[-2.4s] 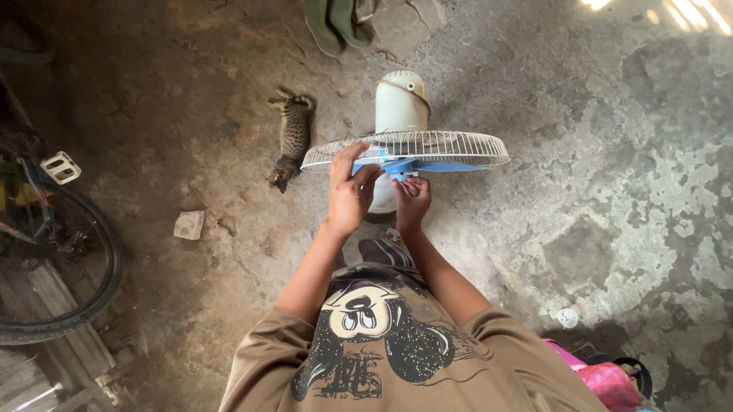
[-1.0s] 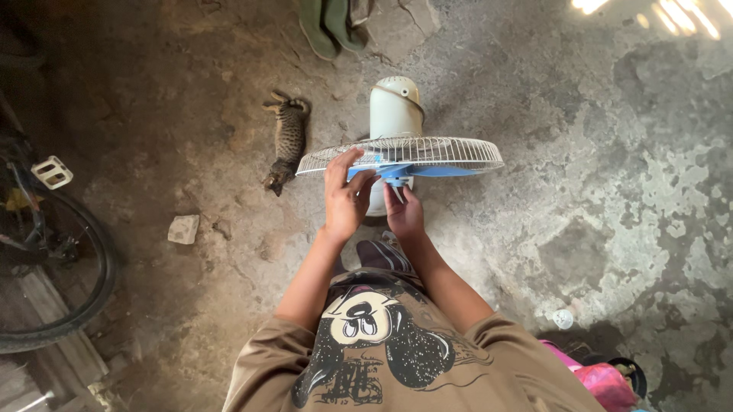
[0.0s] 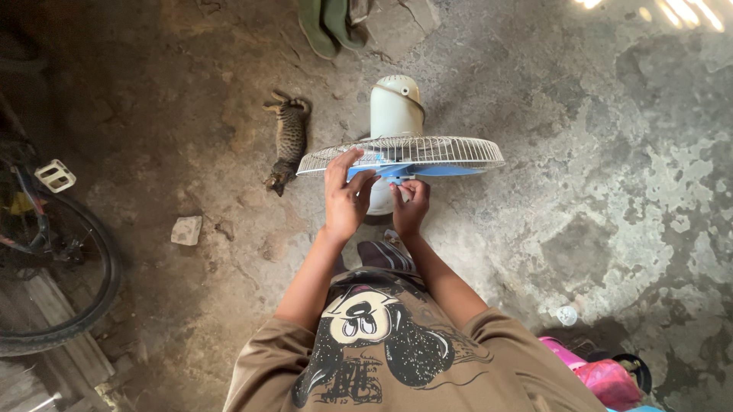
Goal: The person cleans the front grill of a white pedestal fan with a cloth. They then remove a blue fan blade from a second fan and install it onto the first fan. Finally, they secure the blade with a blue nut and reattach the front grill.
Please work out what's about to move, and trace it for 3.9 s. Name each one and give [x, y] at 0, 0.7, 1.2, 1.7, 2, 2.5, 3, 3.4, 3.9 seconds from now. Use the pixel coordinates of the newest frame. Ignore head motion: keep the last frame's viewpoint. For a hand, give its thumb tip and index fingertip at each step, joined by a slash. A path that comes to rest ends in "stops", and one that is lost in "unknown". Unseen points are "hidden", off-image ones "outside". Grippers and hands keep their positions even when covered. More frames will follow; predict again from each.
right hand: [393, 184]/[404, 184] [405, 187]/[393, 186] [405, 185]/[403, 178] [392, 186]/[405, 183] [388, 185]/[400, 187] [407, 187]/[396, 189] [404, 185]/[399, 181] [393, 185]/[405, 183] [396, 189]/[406, 184]

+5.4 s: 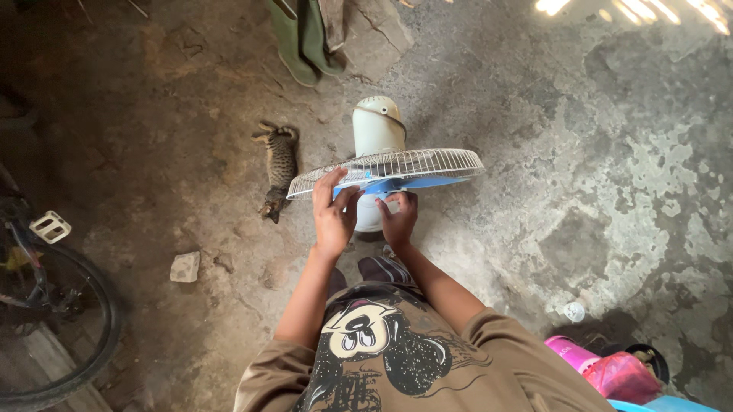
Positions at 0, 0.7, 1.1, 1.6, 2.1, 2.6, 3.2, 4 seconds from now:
right hand: [378, 200]/[390, 201] [397, 196]/[386, 194] [392, 199]/[389, 194] [381, 201]/[395, 197] [397, 201]/[383, 204] [396, 197]/[389, 193] [379, 200]/[393, 198] [397, 200]/[382, 202]

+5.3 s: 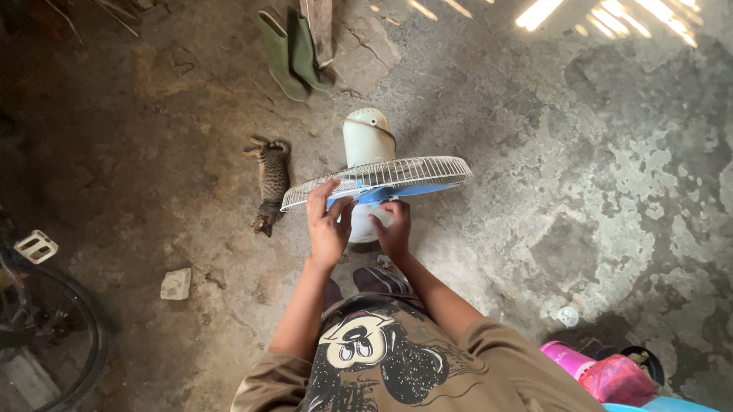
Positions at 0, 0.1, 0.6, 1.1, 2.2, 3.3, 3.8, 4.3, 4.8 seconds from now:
right hand: [373, 218]/[384, 210] [381, 213]/[389, 204] [389, 204]/[379, 200] [386, 207]/[384, 202] [388, 209]/[380, 213] [369, 208]/[388, 199] [389, 204]/[377, 206] [387, 201]/[379, 198] [372, 209]/[384, 209]

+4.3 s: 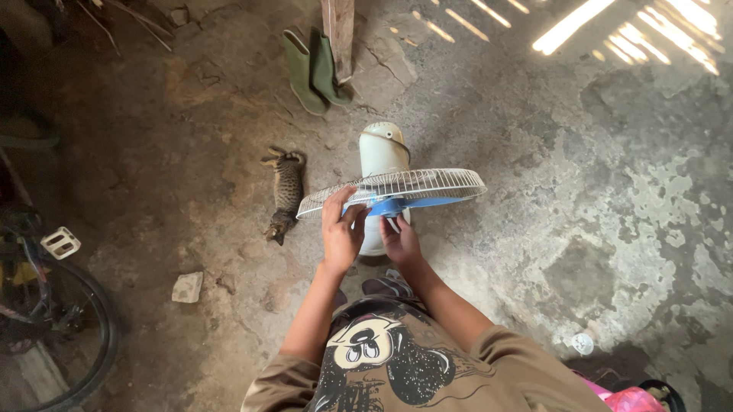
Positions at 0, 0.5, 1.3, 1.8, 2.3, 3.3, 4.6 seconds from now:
right hand: [400, 213]/[392, 210] [385, 220]/[397, 220] [400, 215]/[387, 211] [393, 218]/[397, 213] [383, 218]/[394, 216] [395, 214]/[394, 209] [399, 213]/[391, 208]

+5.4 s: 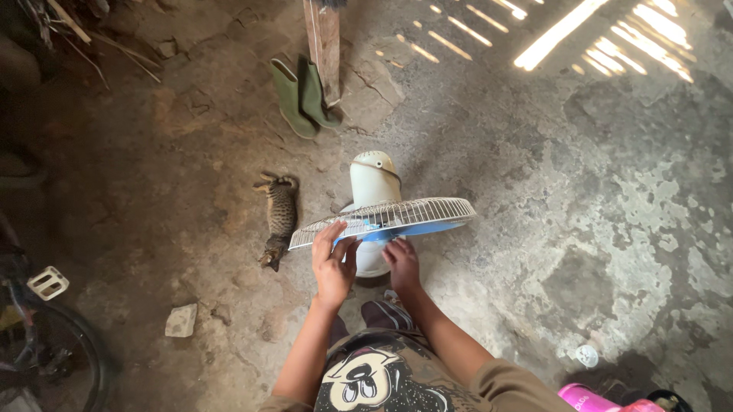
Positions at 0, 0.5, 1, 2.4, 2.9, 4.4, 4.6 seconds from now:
right hand: [383, 252]/[385, 246] [393, 241]/[381, 239] [391, 243]/[391, 238] [380, 244]/[391, 240] [390, 245]/[394, 241] [387, 244]/[392, 242] [395, 244]/[387, 242]

